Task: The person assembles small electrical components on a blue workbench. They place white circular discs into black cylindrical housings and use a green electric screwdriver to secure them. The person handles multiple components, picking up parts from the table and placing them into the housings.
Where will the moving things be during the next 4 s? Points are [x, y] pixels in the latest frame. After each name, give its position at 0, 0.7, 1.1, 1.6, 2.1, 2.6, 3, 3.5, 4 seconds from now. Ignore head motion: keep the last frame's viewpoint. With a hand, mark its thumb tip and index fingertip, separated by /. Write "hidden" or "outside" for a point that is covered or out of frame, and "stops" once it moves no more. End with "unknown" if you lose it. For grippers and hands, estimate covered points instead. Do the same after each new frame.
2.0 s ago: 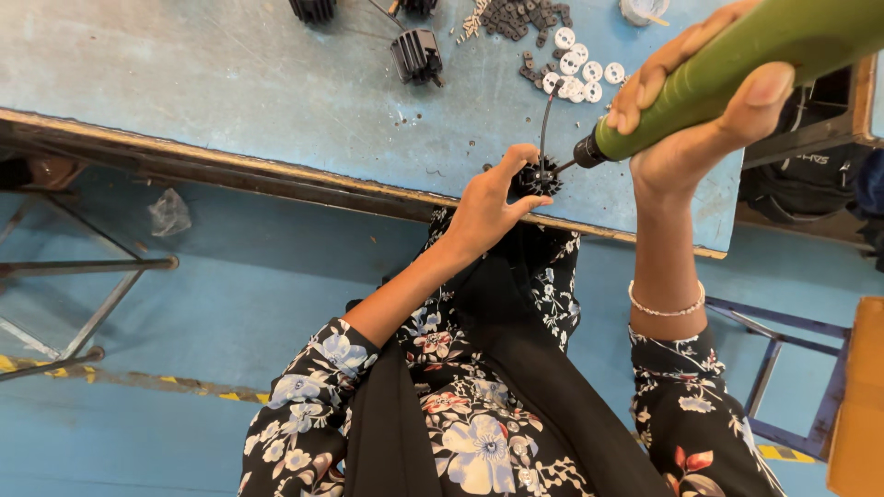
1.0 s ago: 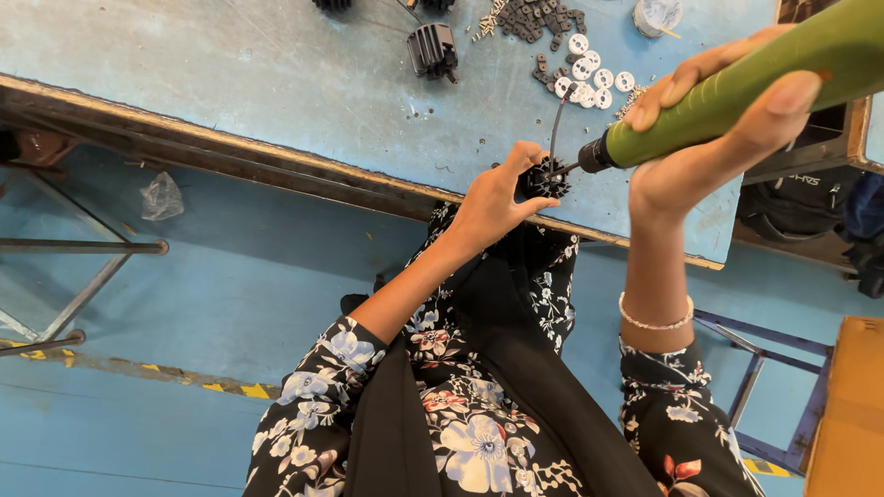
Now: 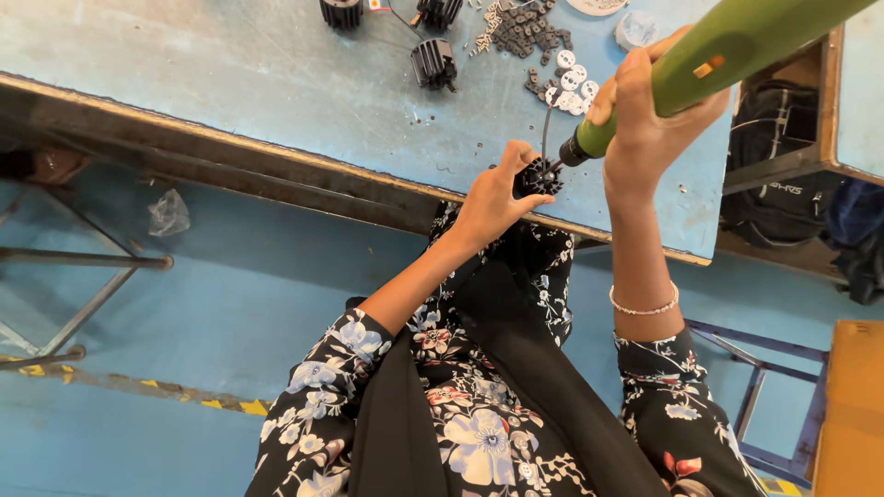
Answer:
green electric screwdriver: [704, 66] [733, 87] [729, 79] [724, 82] [741, 84] [724, 78] [711, 72] [685, 75] [799, 86]
left hand: [551, 200]/[524, 156] [552, 202]/[523, 159] [553, 201]/[525, 159] [554, 204]/[525, 162] [552, 201]/[525, 159] [554, 200]/[525, 157] [553, 200]/[524, 159] [552, 197]/[527, 153] [549, 169]/[518, 141]
right hand: [637, 53]/[650, 67] [702, 57]/[706, 79] [698, 52]/[718, 63] [676, 72]/[695, 75] [682, 63]/[700, 69] [670, 59]/[679, 76] [670, 55]/[684, 67] [651, 66]/[671, 65] [877, 35]/[817, 18]

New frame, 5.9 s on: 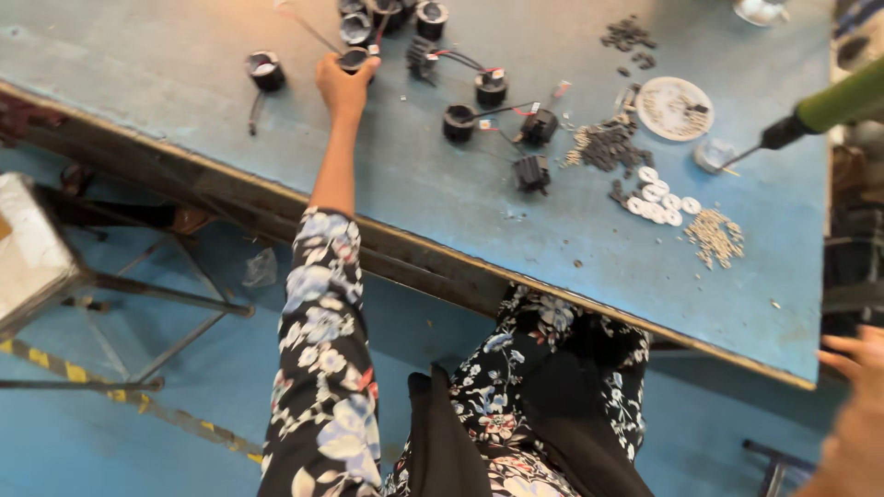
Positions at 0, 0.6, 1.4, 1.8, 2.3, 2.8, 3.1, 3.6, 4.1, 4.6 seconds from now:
black finned cylindrical housing: [354, 62] [679, 347] [732, 391] [672, 344] [701, 396] [690, 405] [686, 417] [683, 428] [679, 407] [663, 324]
left hand: [378, 55]/[342, 55] [621, 296]/[676, 324] [708, 352]/[698, 340] [656, 307]/[649, 298] [705, 398]/[664, 347] [692, 413]/[664, 354] [685, 447]/[668, 372] [680, 462]/[671, 386] [678, 434]/[666, 364] [663, 345]/[650, 290]

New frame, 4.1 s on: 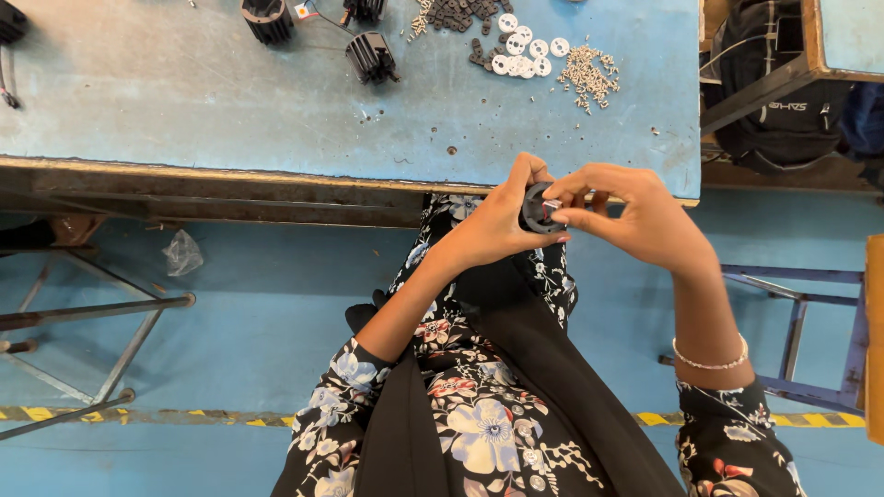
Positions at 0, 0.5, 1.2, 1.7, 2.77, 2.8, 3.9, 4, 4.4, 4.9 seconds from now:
black finned cylindrical housing: [544, 207] [528, 138] [530, 140] [531, 143] [521, 151] stops
white circular disc: [507, 22] [507, 22] [507, 22] [507, 22] [507, 22] [507, 22] [507, 22] [508, 21] [519, 27] [575, 141]
left hand: [567, 241]/[544, 179] [553, 167]/[527, 113] [531, 138]/[515, 102] [524, 150]/[532, 142] [517, 145]/[515, 144] stops
right hand: [559, 214]/[554, 199] [536, 130]/[531, 123] [547, 136]/[547, 126] [551, 144]/[543, 137] [534, 59]/[529, 50] [533, 57]/[529, 48] [507, 45]/[509, 31] [509, 41]/[509, 21] [503, 24]/[505, 4] [577, 144]/[579, 135]

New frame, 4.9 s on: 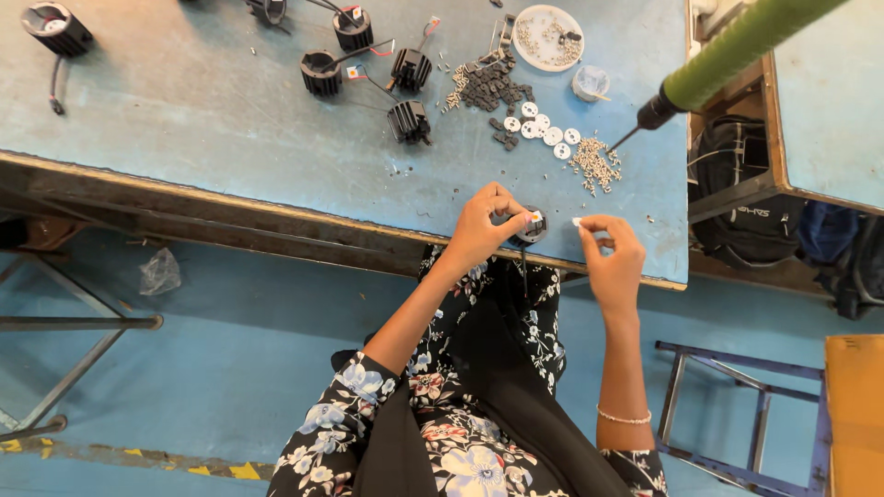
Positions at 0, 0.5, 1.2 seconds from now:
white circular disc: [579, 222] [585, 226] [600, 221]
right hand: [580, 225]/[582, 218] [581, 238]/[585, 223] [617, 229]/[599, 211]

